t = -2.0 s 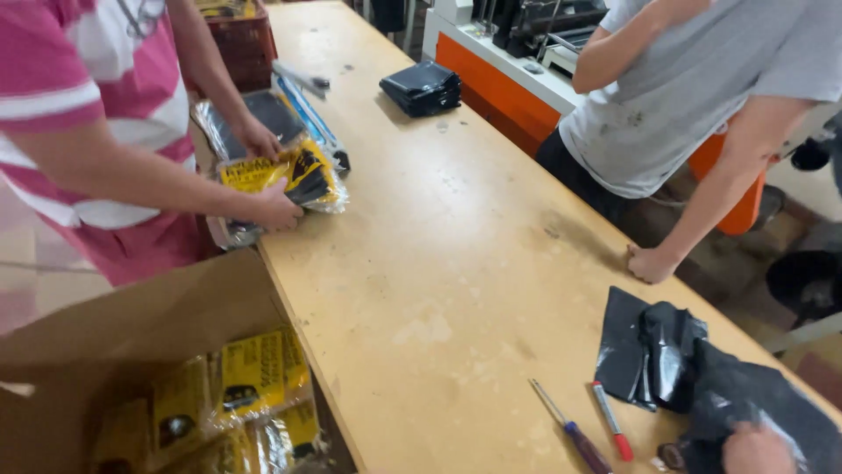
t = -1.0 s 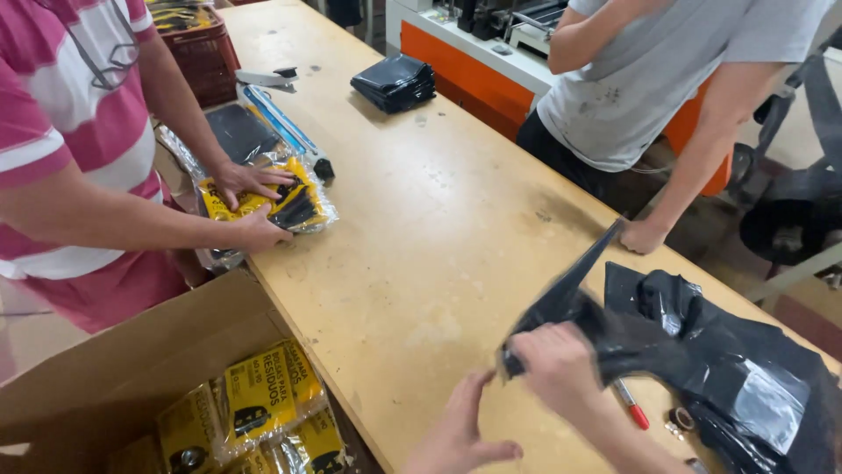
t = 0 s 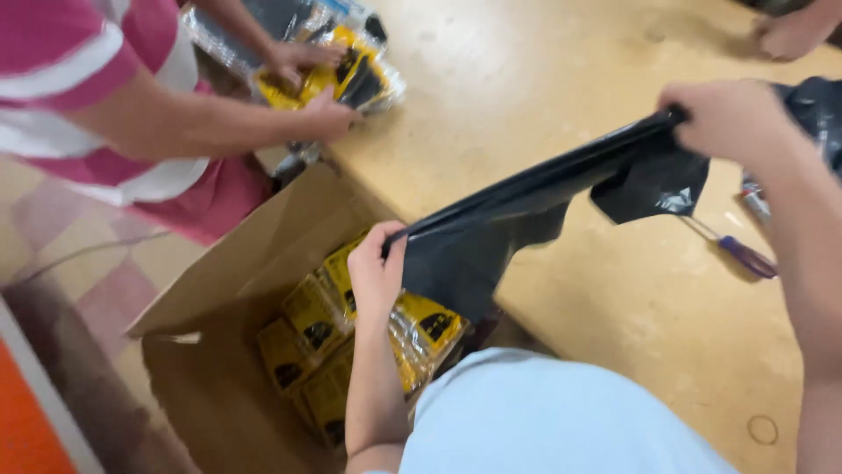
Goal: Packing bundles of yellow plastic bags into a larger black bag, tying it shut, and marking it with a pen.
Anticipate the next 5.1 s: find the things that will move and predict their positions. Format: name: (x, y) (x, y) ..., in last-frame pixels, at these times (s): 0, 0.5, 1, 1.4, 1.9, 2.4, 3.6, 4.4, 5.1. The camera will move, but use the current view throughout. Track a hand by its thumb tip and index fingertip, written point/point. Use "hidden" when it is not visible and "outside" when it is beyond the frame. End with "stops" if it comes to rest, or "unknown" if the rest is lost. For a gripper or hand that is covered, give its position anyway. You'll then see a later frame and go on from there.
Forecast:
large black plastic bag: (539, 191) (567, 207) (503, 275) (525, 279) (553, 275) (553, 275) (551, 267) (517, 240) (556, 238)
left hand: (400, 239)/(406, 233) (397, 253)/(396, 256) (442, 275)/(441, 266) (458, 286)/(454, 294) (488, 293)/(488, 290) (507, 303)/(504, 281) (437, 248)/(437, 267) (486, 292)/(492, 281) (382, 231)/(392, 193)
right hand: (691, 131)/(667, 116) (622, 134)/(627, 90) (466, 255)/(457, 245) (467, 257)/(470, 245) (501, 301)/(514, 299) (526, 308)/(522, 287) (570, 296)/(576, 274) (579, 307)/(581, 300) unknown

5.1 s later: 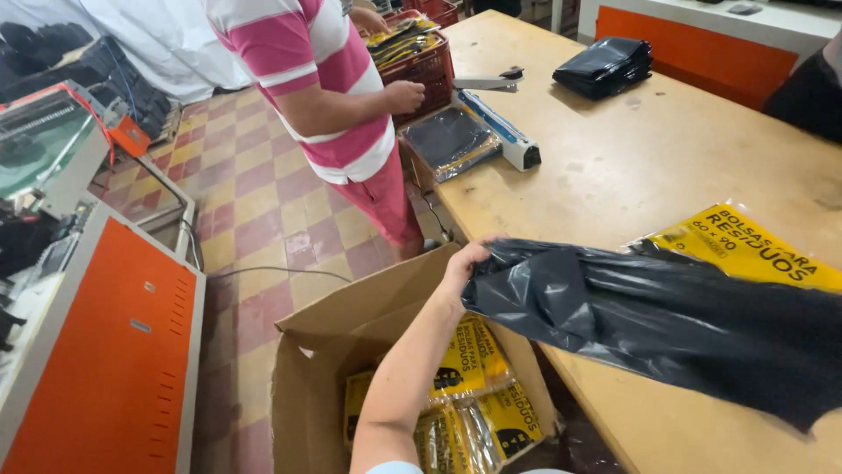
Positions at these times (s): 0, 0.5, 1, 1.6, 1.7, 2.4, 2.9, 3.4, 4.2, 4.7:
large black plastic bag: (658, 316) (722, 332) (751, 422) (786, 446) (789, 450) outside outside outside stops
bundle of yellow bag packs: (737, 257) (737, 257) (737, 257) (737, 257) (737, 257) (737, 257) (737, 257) (737, 257) (721, 275) (605, 310)
left hand: (504, 267)/(520, 243) (524, 256)/(537, 267) (658, 378)/(621, 369) (704, 434)/(760, 424) (735, 444)/(784, 438) (753, 455)/(767, 438) outside (705, 241)/(675, 239) (686, 244)/(663, 245) (564, 300)/(547, 297)

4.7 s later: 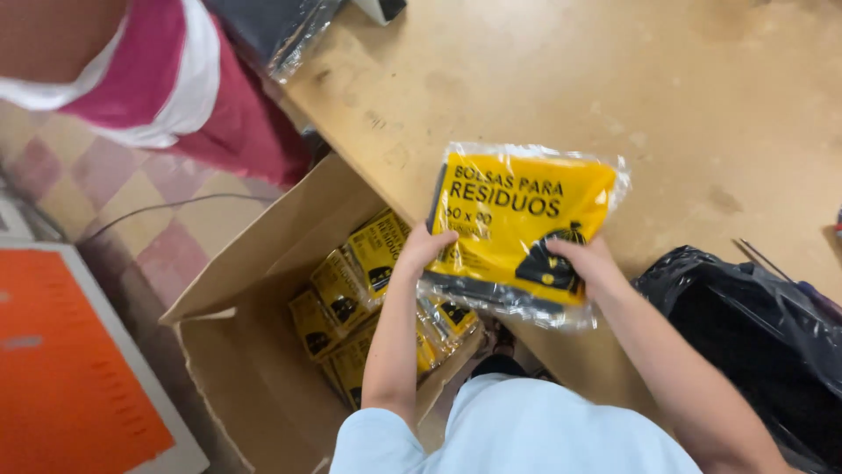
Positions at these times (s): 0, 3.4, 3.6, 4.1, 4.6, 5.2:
bundle of yellow bag packs: (520, 230) (574, 280) (568, 299) (569, 306) (576, 298) (573, 297)
left hand: (473, 237)/(455, 226) (489, 266)/(495, 249) (494, 266)/(488, 245) (496, 273)/(484, 275) (500, 284)/(488, 277) (507, 276)/(497, 267)
right hand: (535, 240)/(563, 226) (594, 325)/(599, 309) (595, 326)/(601, 312) (604, 331)/(616, 320) (596, 329)/(619, 324) (591, 331)/(615, 328)

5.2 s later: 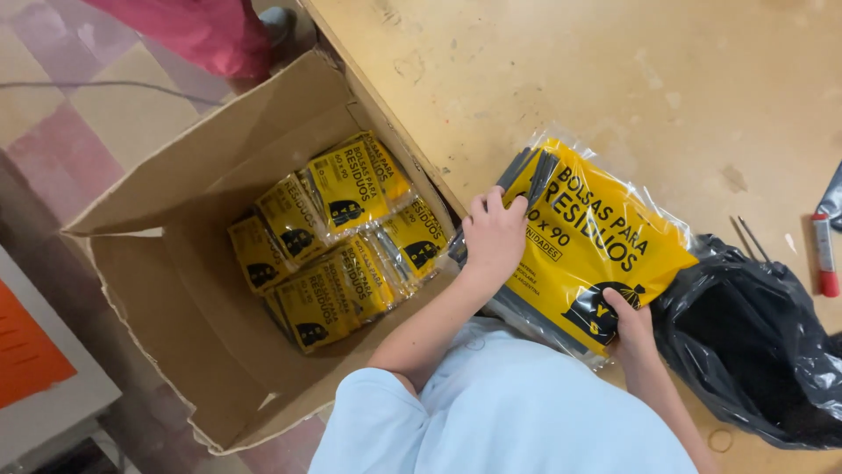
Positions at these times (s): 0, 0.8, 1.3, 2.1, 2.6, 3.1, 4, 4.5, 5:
bundle of yellow bag packs: (585, 250) (584, 246) (581, 244) (583, 239) (581, 241) (579, 240) (579, 241) (582, 245) (534, 259)
left hand: (521, 220)/(517, 209) (523, 228)/(509, 214) (524, 229)/(501, 213) (531, 230)/(522, 205) (535, 238)/(517, 209) (542, 233)/(527, 204) (539, 242)/(519, 212) (537, 223)/(500, 194) (484, 255)/(460, 228)
right hand: (600, 286)/(618, 285) (595, 281)/(615, 280) (592, 278)/(613, 277) (600, 280)/(615, 277) (599, 277)/(613, 277) (602, 281)/(612, 281) (604, 281)/(610, 288) (614, 280)/(616, 285) (577, 292)/(590, 262)

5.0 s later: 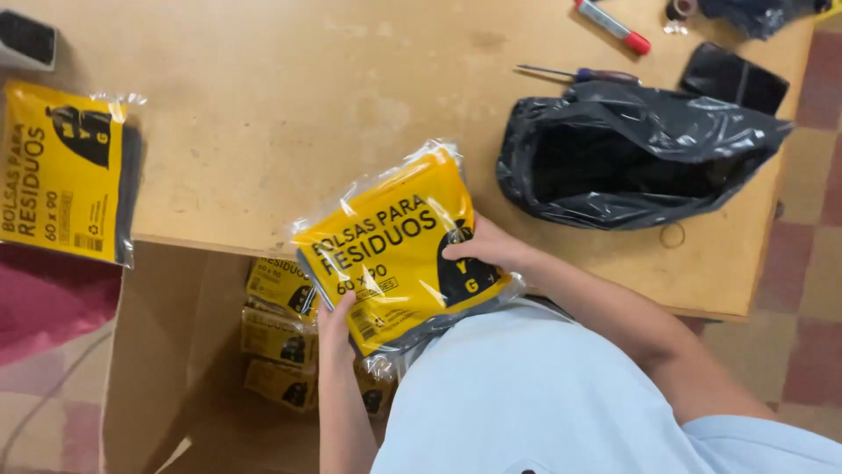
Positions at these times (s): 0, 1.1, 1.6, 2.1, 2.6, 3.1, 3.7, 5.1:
large black plastic bag: (631, 155) (548, 247) (490, 265) (552, 163) (573, 162) (586, 180) (495, 163) (578, 118)
bundle of yellow bag packs: (395, 257) (628, 158) (621, 208) (636, 196) (686, 169) (686, 168) (579, 180) (604, 171)
left hand: (356, 290)/(333, 279) (584, 307)/(565, 295) (464, 183)/(471, 189) (667, 125)/(677, 103) (599, 277)/(592, 275) (660, 266)/(637, 265) (513, 281)/(507, 270) (612, 224)/(584, 235)
right hand: (434, 260)/(437, 218) (685, 162)/(673, 156) (669, 219)/(655, 190) (635, 211)/(641, 188) (630, 200)/(638, 186) (617, 198)/(627, 179) (563, 193)/(572, 174) (668, 90)/(671, 96)

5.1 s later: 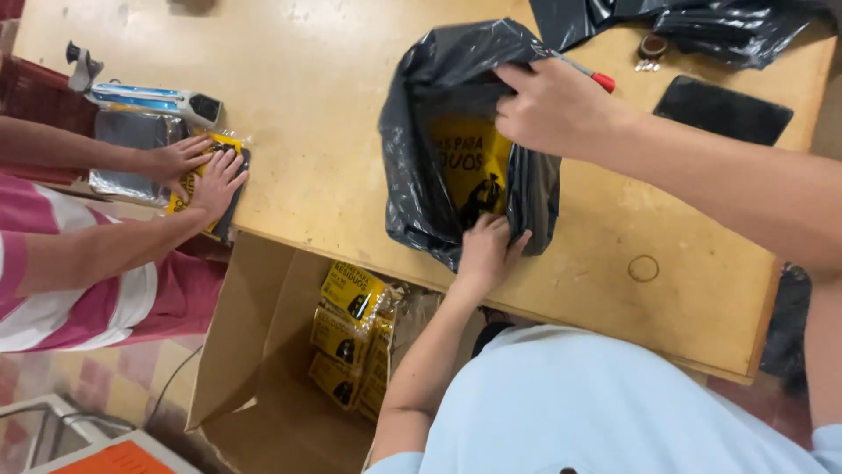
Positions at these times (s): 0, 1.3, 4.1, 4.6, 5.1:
large black plastic bag: (467, 145) (493, 219) stops
bundle of yellow bag packs: (353, 292) (353, 292) (300, 325) (293, 403) (358, 220)
left hand: (531, 240)/(507, 248) (302, 308)/(300, 313) (374, 429)/(365, 427) (273, 395)/(296, 376) (297, 222)/(308, 228)
right hand: (528, 122)/(530, 126) (583, 278)/(545, 252) (303, 319)/(319, 331) (245, 342)/(270, 348) (370, 142)/(388, 154)

